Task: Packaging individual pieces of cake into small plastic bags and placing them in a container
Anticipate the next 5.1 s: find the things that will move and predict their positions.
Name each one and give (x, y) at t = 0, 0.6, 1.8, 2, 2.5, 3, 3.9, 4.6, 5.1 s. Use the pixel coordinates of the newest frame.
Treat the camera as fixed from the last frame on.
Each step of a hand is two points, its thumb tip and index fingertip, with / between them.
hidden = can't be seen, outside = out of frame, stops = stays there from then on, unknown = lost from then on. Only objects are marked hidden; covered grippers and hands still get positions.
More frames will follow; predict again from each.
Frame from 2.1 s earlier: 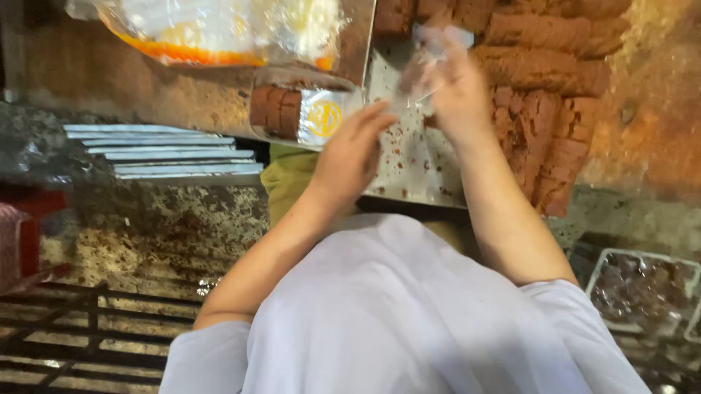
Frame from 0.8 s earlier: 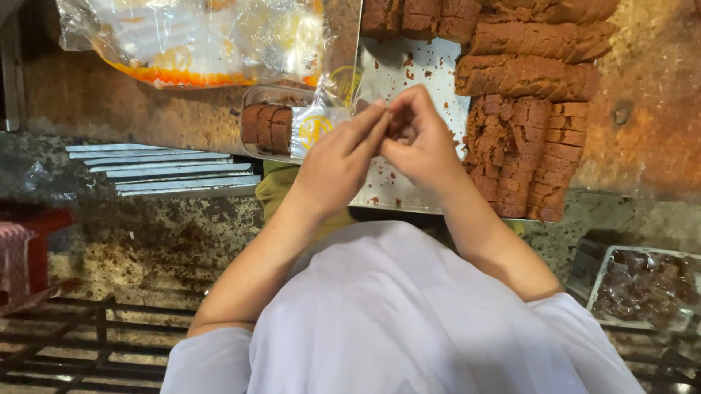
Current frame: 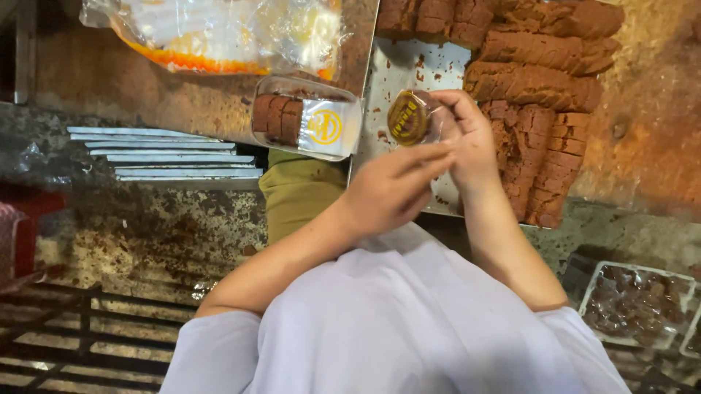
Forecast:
chocolate cake slice: hidden hidden hidden (397, 126) (378, 152) (438, 147) (417, 230) (432, 150) hidden
small clear bag with yellow logo: (328, 127) (328, 118) (382, 125) (392, 126) (363, 166) (428, 194) (422, 222) (435, 144) hidden
left hand: (431, 181)/(457, 159) (352, 136)/(351, 141) (420, 157)/(445, 139) (425, 151)/(447, 137) (451, 202)/(465, 169) (414, 155)/(418, 126) (419, 166)/(426, 164) (405, 167)/(409, 171) (384, 198)/(390, 188)
right hand: (439, 108)/(429, 99) (395, 51)/(400, 10) (404, 154)/(397, 129) (422, 132)/(423, 139) (409, 161)/(411, 149) (447, 166)/(441, 137) (422, 221)/(393, 213) (457, 107)/(447, 129) unknown

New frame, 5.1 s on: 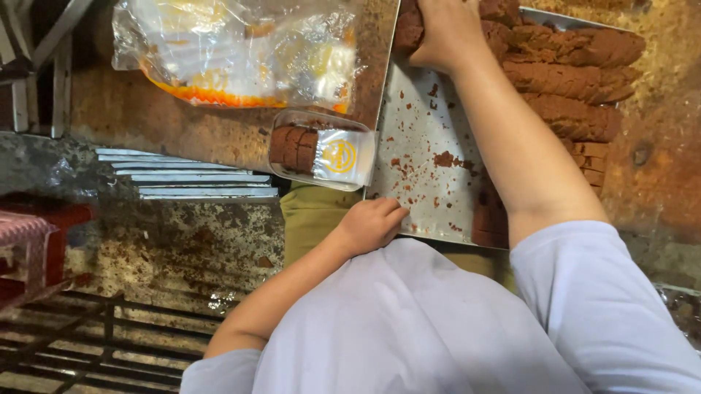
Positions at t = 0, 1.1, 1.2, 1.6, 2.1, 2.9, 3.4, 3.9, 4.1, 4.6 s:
chocolate cake slice: hidden (443, 155) (450, 159) (481, 190) (458, 159) (421, 197) (423, 193) (437, 184) (467, 223) hidden
small clear bag with yellow logo: (343, 155) (343, 155) (347, 145) (349, 157) (355, 155) hidden hidden (433, 179) (460, 218) hidden
left hand: (398, 222)/(404, 212) (352, 186)/(345, 194) (368, 164)/(353, 166) (349, 157)/(352, 151) (382, 182)/(389, 169) (405, 208)/(417, 169) (406, 200)/(421, 162) (442, 226)/(465, 202) (431, 222)/(451, 205) (358, 168)/(360, 163)

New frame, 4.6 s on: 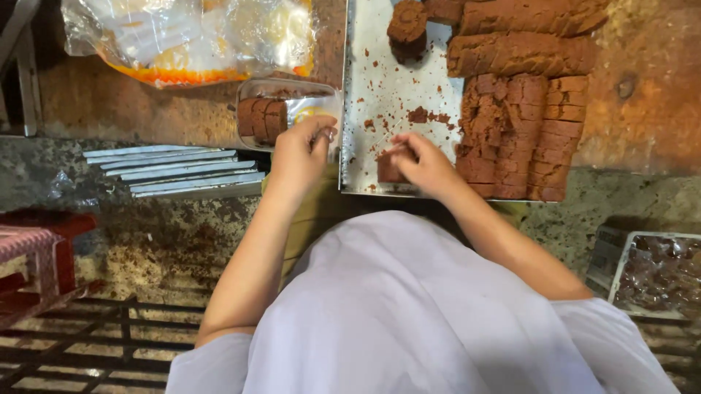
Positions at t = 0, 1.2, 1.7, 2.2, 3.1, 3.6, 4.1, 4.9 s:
chocolate cake slice: (394, 163) (416, 131) hidden hidden hidden hidden hidden hidden
small clear bag with yellow logo: (314, 116) (416, 129) hidden hidden hidden hidden hidden hidden
chocolate cake slice: (391, 176) hidden (392, 168) (388, 126) hidden hidden hidden hidden
small clear bag with yellow logo: hidden (315, 123) (313, 117) (362, 100) hidden hidden hidden hidden
chocolate cake slice: (407, 21) (407, 21) (407, 21) (407, 21) (407, 21) (437, 27) (377, 109) hidden
small clear bag with yellow logo: hidden hidden hidden (314, 122) (314, 116) (312, 110) (339, 84) hidden
chocolate cake slice: hidden hidden hidden (410, 45) (410, 45) (410, 45) (396, 68) (376, 99)
left hand: (331, 133)/(332, 127) (402, 168)/(419, 146) (325, 133)/(329, 128) (371, 143)/(384, 99) (337, 128)/(331, 125) (322, 126)/(326, 115) (359, 134)/(368, 96) (322, 134)/(333, 126)
right hand: (396, 163)/(393, 144) (416, 126)/(412, 98) (400, 182)/(402, 145) (390, 149)/(391, 135) (448, 40)/outside (437, 20)/(431, 5) (367, 140)/(372, 90) (379, 112)/(383, 95)

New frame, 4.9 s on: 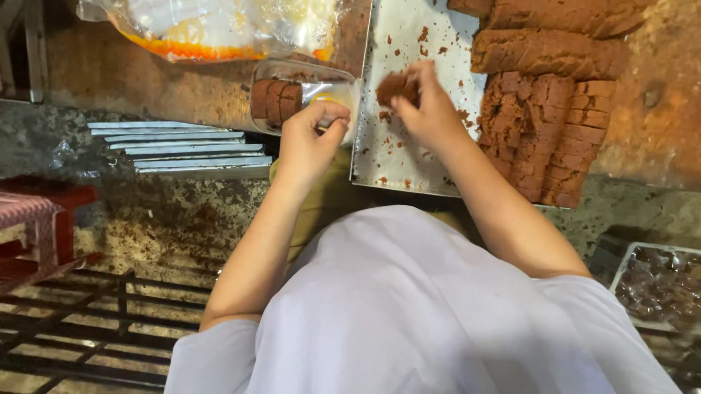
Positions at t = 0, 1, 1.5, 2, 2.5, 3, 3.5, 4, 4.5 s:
chocolate cake slice: (396, 90) (403, 54) hidden hidden hidden hidden hidden hidden hidden
small clear bag with yellow logo: (328, 103) (395, 23) hidden hidden hidden hidden hidden hidden hidden
chocolate cake slice: hidden hidden hidden hidden (381, 153) (399, 114) (399, 117) hidden hidden
small clear bag with yellow logo: hidden (325, 99) (327, 100) (328, 100) (337, 103) (352, 105) (397, 115) hidden hidden
chocolate cake slice: hidden hidden hidden hidden (417, 20) (417, 20) (417, 20) (413, 6) (371, 61)
small clear bag with yellow logo: hidden hidden hidden hidden hidden hidden (324, 112) (325, 101) (314, 98)
left hand: (338, 123)/(350, 116) (418, 122)/(428, 80) (347, 130)/(352, 121) (339, 128)/(343, 121) (367, 133)/(381, 110) (368, 150)/(380, 107) (402, 145)/(419, 118) (341, 136)/(348, 127) (340, 118)/(359, 77)
right hand: (398, 104)/(404, 86) (411, 62)/(418, 57) unknown

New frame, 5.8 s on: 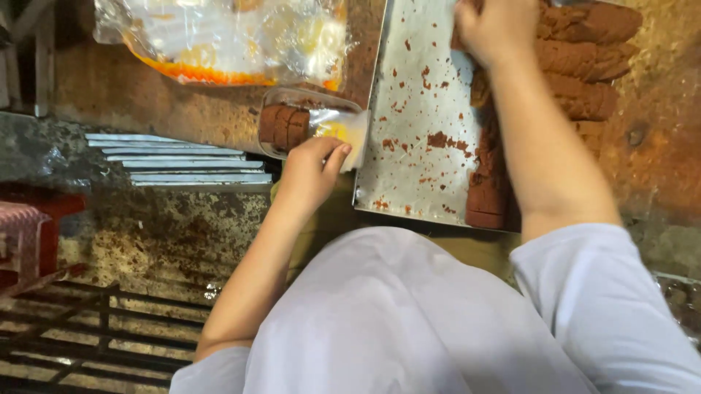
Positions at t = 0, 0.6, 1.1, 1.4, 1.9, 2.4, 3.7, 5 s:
chocolate cake slice: (464, 27) (427, 135) (432, 147) hidden hidden hidden hidden hidden
small clear bag with yellow logo: (340, 134) (360, 127) (428, 146) hidden hidden hidden hidden hidden
chocolate cake slice: hidden hidden hidden (461, 168) (452, 137) (411, 153) hidden hidden
small clear bag with yellow logo: hidden hidden (336, 140) (333, 134) (345, 137) (408, 151) hidden hidden
chocolate cake slice: hidden (432, 202) (432, 202) (432, 202) (432, 202) (432, 202) (433, 150) hidden
small clear bag with yellow logo: hidden hidden hidden hidden hidden (336, 144) (424, 145) hidden
chocolate cake slice: hidden (405, 203) (405, 203) (405, 203) (405, 203) (405, 203) (405, 203) (414, 152)
small clear bag with yellow logo: hidden hidden hidden hidden hidden hidden (341, 141) (417, 149)
left hand: (347, 149)/(344, 152) (374, 164)/(392, 127) (450, 187)/(464, 168) (359, 142)/(373, 130) (350, 145)/(343, 145) (411, 189)/(434, 162) (422, 189)/(441, 163) (424, 187)/(446, 165)
right hand: (463, 2)/outside (425, 156)/(465, 129) (436, 153)/(446, 112) (546, 143)/(610, 84) (439, 150)/(462, 122) (425, 169)/(428, 125) (424, 158)/(439, 130) (414, 170)/(426, 140)

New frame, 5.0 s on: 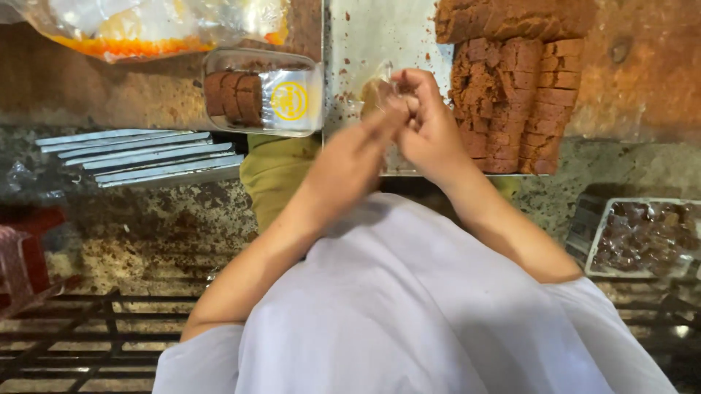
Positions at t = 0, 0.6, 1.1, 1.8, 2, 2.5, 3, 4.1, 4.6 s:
chocolate cake slice: hidden (446, 129) (344, 99) (422, 119) (429, 108) (402, 129) hidden hidden hidden
small clear bag with yellow logo: (290, 100) (295, 87) (294, 88) (301, 92) (325, 90) (367, 100) hidden hidden hidden
chocolate cake slice: hidden (438, 140) (399, 147) (399, 147) (399, 147) (397, 139) (395, 132) hidden hidden
chocolate cake slice: hidden hidden hidden hidden hidden hidden hidden (458, 140) (413, 153)
small clear bag with yellow logo: hidden hidden hidden hidden hidden hidden hidden (286, 85) (302, 89)
left hand: (392, 135)/(415, 107) (327, 113)/(319, 110) (308, 95)/(304, 92) (343, 119)/(345, 113) (355, 126)/(361, 110) (394, 135)/(412, 104) (326, 109)/(321, 106) (318, 96)/(331, 78) (316, 98)/(312, 97)
right hand: (382, 119)/(389, 81) (452, 173)/(451, 159) (410, 131)/(414, 107) (422, 106)/(417, 116) (416, 117)/(434, 89) (410, 133)/(417, 96) (396, 145)/(422, 104) (525, 99)/(586, 44) (412, 166)/(422, 143)

